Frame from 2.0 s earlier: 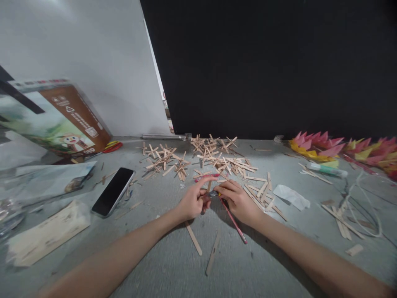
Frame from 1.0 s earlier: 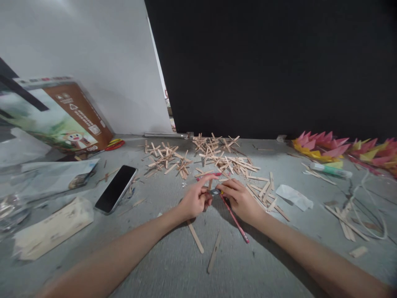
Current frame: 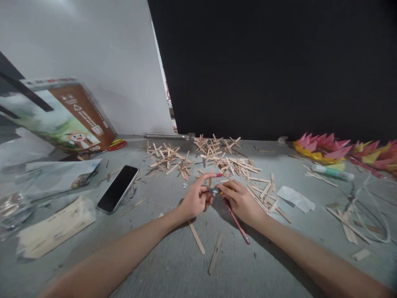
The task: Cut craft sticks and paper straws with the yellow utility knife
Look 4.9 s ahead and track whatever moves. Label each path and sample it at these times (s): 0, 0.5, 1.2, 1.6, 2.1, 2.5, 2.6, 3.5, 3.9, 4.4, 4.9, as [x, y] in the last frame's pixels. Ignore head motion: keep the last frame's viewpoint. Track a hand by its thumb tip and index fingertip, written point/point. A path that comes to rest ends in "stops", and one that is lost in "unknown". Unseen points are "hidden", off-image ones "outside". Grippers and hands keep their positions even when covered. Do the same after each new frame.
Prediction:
left hand: [212, 194]/[215, 177] [213, 196]/[218, 177] [213, 186]/[211, 179] [214, 186]/[211, 181] [213, 185]/[211, 181] [214, 186]/[211, 181] [214, 186]/[211, 181] [214, 196]/[218, 176] stops

